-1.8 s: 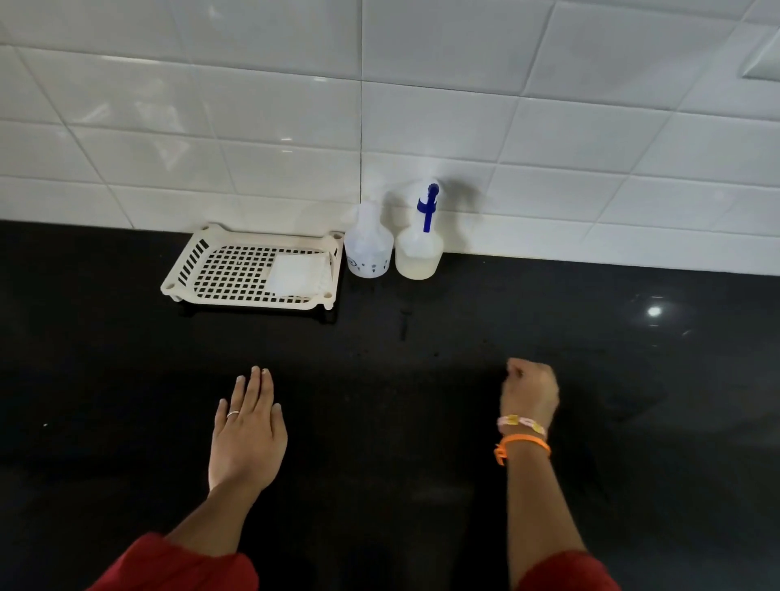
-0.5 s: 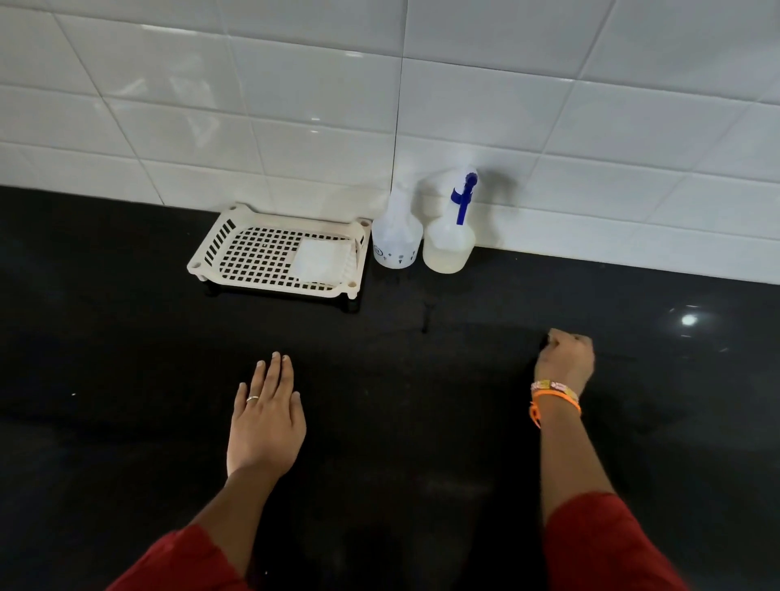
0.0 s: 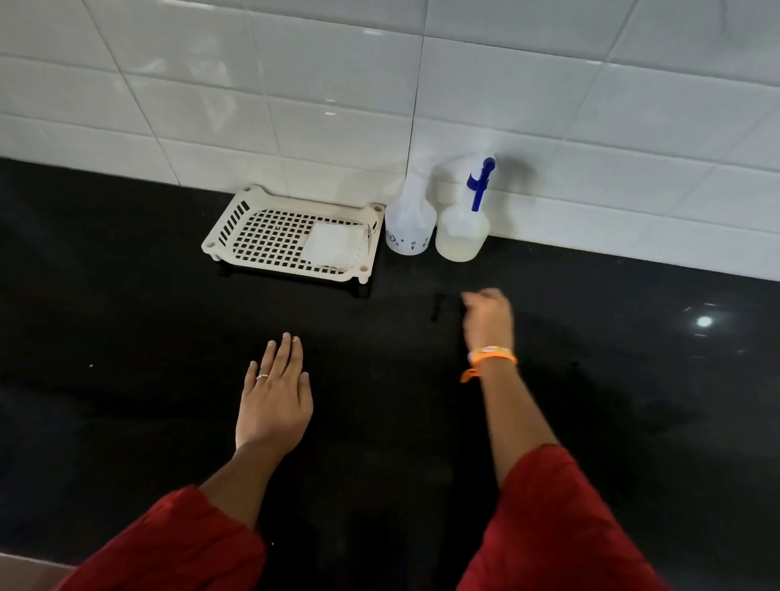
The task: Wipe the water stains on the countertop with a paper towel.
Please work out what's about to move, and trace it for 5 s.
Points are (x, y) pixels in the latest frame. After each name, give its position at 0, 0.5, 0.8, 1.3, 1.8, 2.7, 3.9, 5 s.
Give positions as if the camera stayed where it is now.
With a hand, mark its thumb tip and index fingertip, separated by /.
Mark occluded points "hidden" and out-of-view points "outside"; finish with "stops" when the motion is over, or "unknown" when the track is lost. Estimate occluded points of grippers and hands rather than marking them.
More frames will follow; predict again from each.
right hand: (479, 315)/(470, 301) (579, 347)/(571, 338) (497, 367)/(486, 348) (537, 378)/(529, 357) (622, 413)/(618, 400) (364, 508)/(354, 501) (567, 503)/(562, 471) (598, 399)/(585, 397)

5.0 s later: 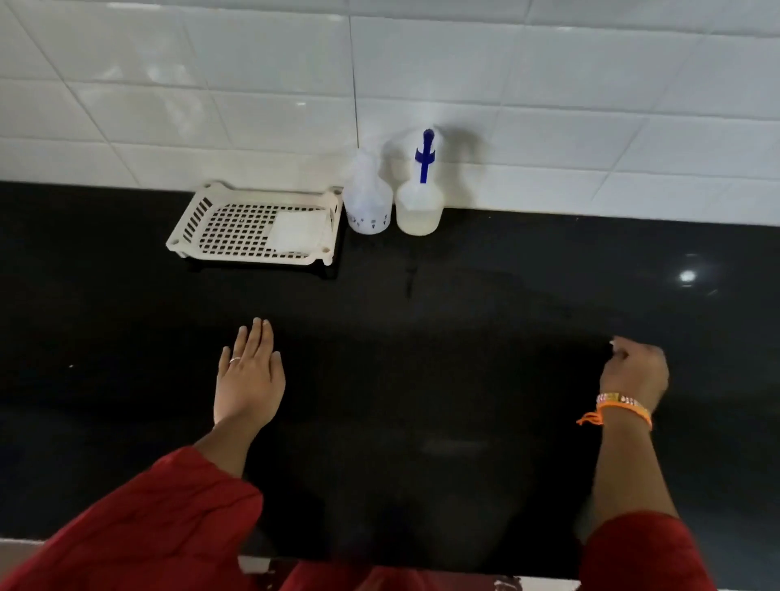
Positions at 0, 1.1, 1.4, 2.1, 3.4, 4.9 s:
small crumpled white paper towel: (612, 344) (577, 296) (569, 284) hidden hidden hidden
right hand: (557, 349)/(547, 349) (371, 284)/(360, 276) (569, 293)/(563, 297) (506, 281)/(497, 276) (308, 328)/(306, 321) (368, 297)/(361, 294)

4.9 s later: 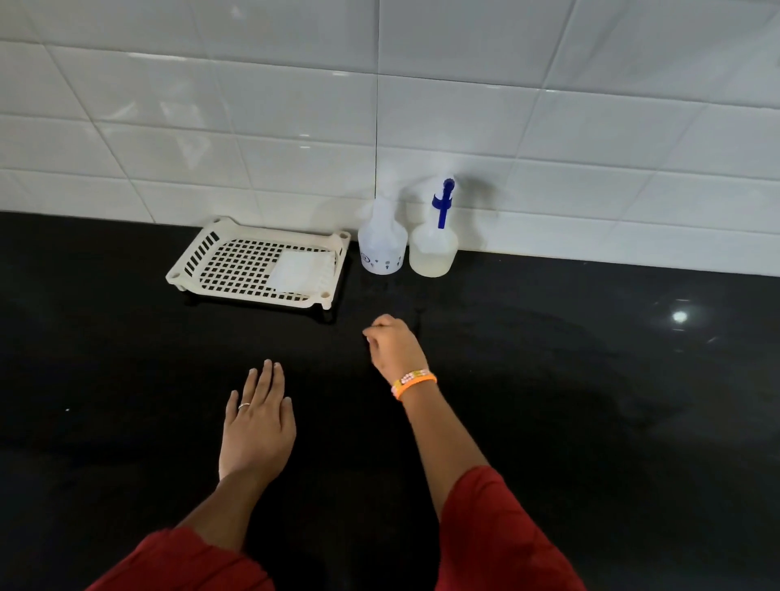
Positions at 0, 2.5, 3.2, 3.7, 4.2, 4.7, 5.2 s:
right hand: (383, 339)/(375, 336) (656, 523)/(648, 508) (459, 383)/(449, 369) (336, 508)/(328, 496) (483, 498)/(475, 484) (377, 515)/(366, 505) (503, 490)/(501, 477)

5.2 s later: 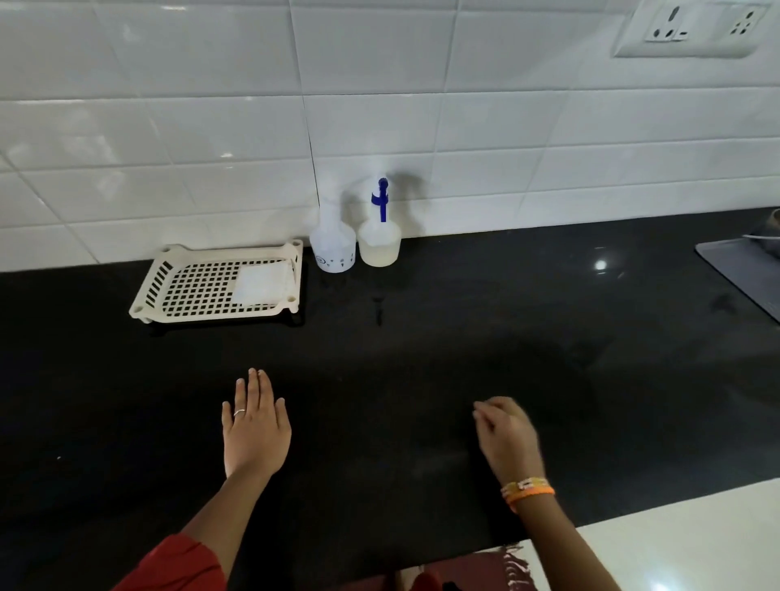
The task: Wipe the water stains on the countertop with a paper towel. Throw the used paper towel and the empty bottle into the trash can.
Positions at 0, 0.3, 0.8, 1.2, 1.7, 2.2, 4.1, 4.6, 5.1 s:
small crumpled white paper towel: hidden hidden hidden (528, 339) (380, 267) (355, 255) outside outside outside
empty translucent bottle without cap: (333, 240) (333, 240) (333, 240) (333, 240) (334, 237) (336, 246) outside outside outside
left hand: (276, 398)/(254, 372) (273, 398)/(250, 373) (275, 397)/(249, 371) (305, 364)/(276, 329) (329, 229)/(311, 208) (342, 230)/(322, 216) outside unknown
right hand: (473, 424)/(469, 416) (490, 453)/(479, 436) (399, 455)/(390, 443) (525, 341)/(523, 333) (382, 270)/(379, 262) (354, 258)/(353, 253) outside unknown

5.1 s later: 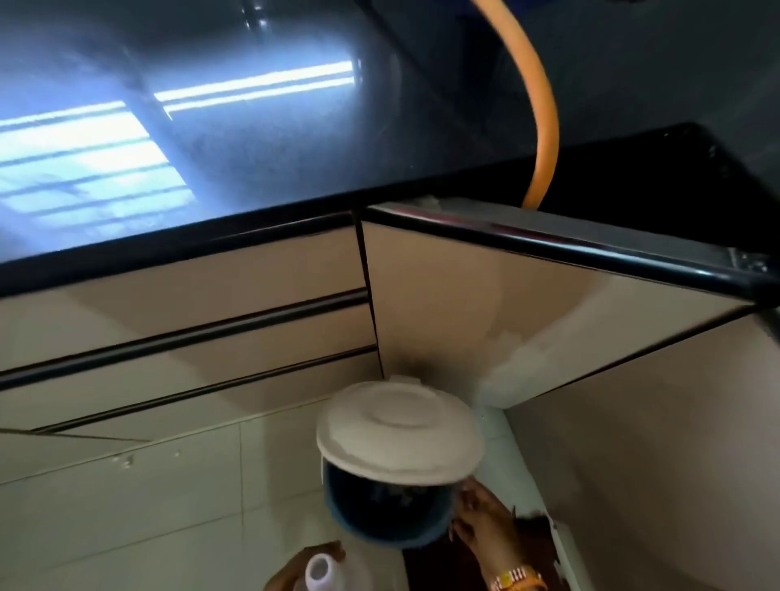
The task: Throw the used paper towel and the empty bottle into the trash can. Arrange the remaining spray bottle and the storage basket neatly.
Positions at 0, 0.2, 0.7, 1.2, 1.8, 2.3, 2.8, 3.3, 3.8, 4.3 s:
small crumpled white paper towel: (444, 484) (436, 467) hidden hidden hidden hidden hidden hidden hidden hidden
white trash can lid: (400, 426) (398, 404) (397, 434) (410, 480) hidden hidden hidden hidden hidden hidden

